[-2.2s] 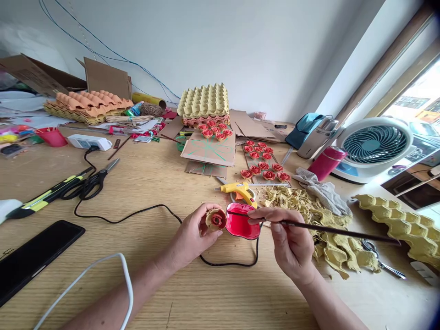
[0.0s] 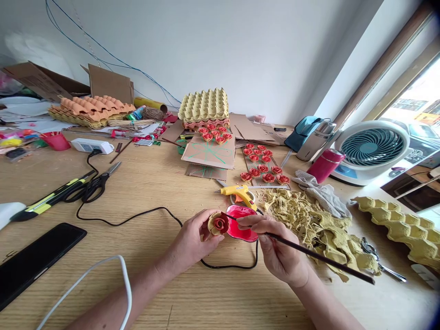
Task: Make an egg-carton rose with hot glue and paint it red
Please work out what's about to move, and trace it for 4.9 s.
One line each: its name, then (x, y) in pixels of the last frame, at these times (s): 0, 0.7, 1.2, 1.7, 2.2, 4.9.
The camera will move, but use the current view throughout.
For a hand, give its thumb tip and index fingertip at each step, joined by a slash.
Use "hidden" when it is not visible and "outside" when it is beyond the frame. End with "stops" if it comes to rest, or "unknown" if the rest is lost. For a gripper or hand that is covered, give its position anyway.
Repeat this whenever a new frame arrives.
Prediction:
egg-carton rose: (218, 224) (215, 220) (214, 219) (214, 219) (210, 216) (210, 221)
long dark paintbrush: (297, 247) (303, 245) (308, 246) (308, 247) (303, 221) (273, 209)
left hand: (220, 235)/(225, 218) (225, 233)/(223, 215) (225, 231)/(222, 214) (225, 231)/(221, 213) (214, 225)/(211, 211) unknown
right hand: (262, 237)/(253, 234) (264, 237)/(259, 232) (266, 239)/(260, 235) (267, 238)/(261, 234) (275, 223)/(268, 223) (257, 215)/(249, 219)

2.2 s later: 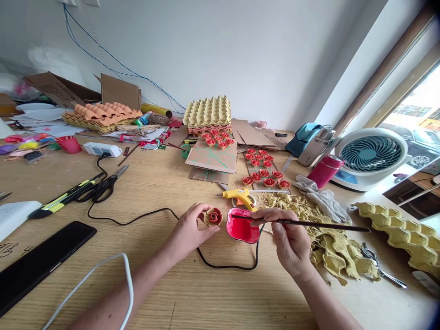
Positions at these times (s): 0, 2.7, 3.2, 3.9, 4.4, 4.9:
long dark paintbrush: (300, 223) (272, 212) (274, 209) (270, 210) (289, 204) (298, 224)
right hand: (274, 225)/(267, 224) (257, 217)/(250, 221) (260, 215)/(252, 219) (259, 216)/(251, 220) (275, 210)/(267, 207) (267, 226)/(260, 223)

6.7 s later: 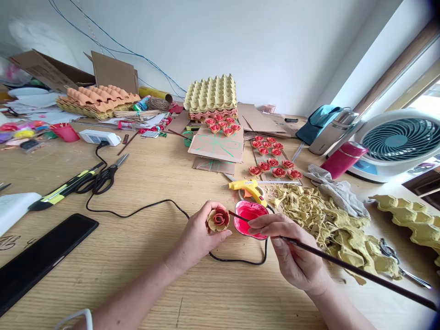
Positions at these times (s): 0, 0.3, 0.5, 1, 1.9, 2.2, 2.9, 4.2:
egg-carton rose: (218, 220) (219, 222) (220, 221) (219, 219) (216, 214) (217, 215) (215, 214) (215, 210)
long dark paintbrush: (329, 258) (316, 258) (313, 254) (322, 269) (321, 273) (311, 272) (294, 271) (287, 206)
left hand: (229, 231)/(224, 214) (228, 232)/(225, 215) (226, 231)/(224, 213) (227, 230)/(221, 210) (235, 226)/(224, 213) (234, 227)/(226, 213) (232, 225)/(225, 213) (226, 221)/(221, 202)
right hand: (274, 239)/(260, 236) (267, 241)/(255, 240) (268, 241)/(255, 239) (268, 241)/(257, 238) (274, 253)/(257, 248) (274, 251)/(257, 247) (275, 259)/(255, 256) (267, 219)/(261, 218)

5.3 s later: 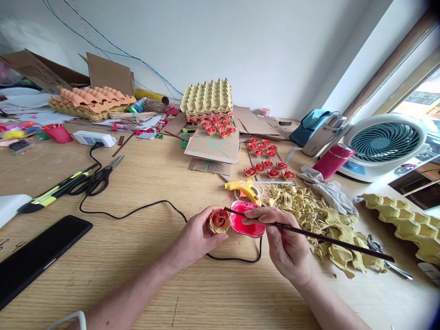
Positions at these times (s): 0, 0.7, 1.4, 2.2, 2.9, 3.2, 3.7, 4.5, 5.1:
egg-carton rose: (219, 221) (217, 217) (214, 213) (214, 217) (217, 220) (217, 221) (216, 220) stops
long dark paintbrush: (307, 234) (312, 242) (275, 205) (293, 205) (291, 275) (271, 275) stops
left hand: (227, 234)/(226, 214) (228, 230)/(224, 213) (225, 223)/(220, 209) (221, 228)/(221, 210) stops
right hand: (268, 228)/(261, 225) (266, 232)/(258, 229) (260, 217)/(254, 219) (268, 217)/(261, 217) (265, 255)/(247, 252) (256, 254)/(239, 255) (255, 254)/(237, 257) (255, 253)/(236, 255) (257, 259)/(237, 257)

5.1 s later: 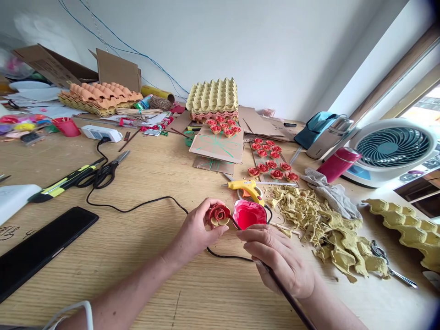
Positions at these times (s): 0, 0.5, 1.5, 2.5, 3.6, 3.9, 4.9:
long dark paintbrush: (272, 274) (301, 272) (305, 205) (319, 258) (323, 270) (319, 266) (277, 204)
left hand: (226, 227)/(224, 209) (225, 224)/(221, 207) (224, 225)/(223, 205) (227, 232)/(232, 213) (226, 232)/(232, 214) (226, 231)/(231, 212) (225, 230)/(228, 210)
right hand: (261, 257)/(242, 254) (267, 245)/(252, 241) (277, 215)/(270, 215) (275, 237)/(258, 233) (271, 242)/(257, 237) (272, 242)/(256, 236) (264, 216)/(261, 220)

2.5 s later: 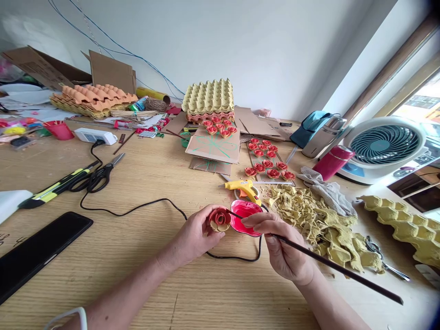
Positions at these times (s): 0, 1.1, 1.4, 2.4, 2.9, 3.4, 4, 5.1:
egg-carton rose: (219, 220) (220, 219) (220, 218) (217, 217) (220, 222) (220, 221) (219, 219) (214, 212)
long dark paintbrush: (313, 256) (317, 267) (313, 264) (272, 204) (310, 225) (313, 237) (321, 238) (269, 203)
left hand: (224, 233)/(228, 214) (223, 233)/(229, 215) (223, 232)/(228, 213) (222, 231)/(224, 211) (224, 235)/(227, 214) (224, 234)/(227, 214) (225, 233)/(226, 213) (223, 224)/(222, 203)
right hand: (270, 237)/(254, 233) (267, 242)/(252, 237) (267, 241)/(251, 236) (260, 216)/(257, 220) (275, 222)/(274, 221) (267, 229)/(268, 226) (272, 229)/(270, 227) (256, 218)/(252, 217)

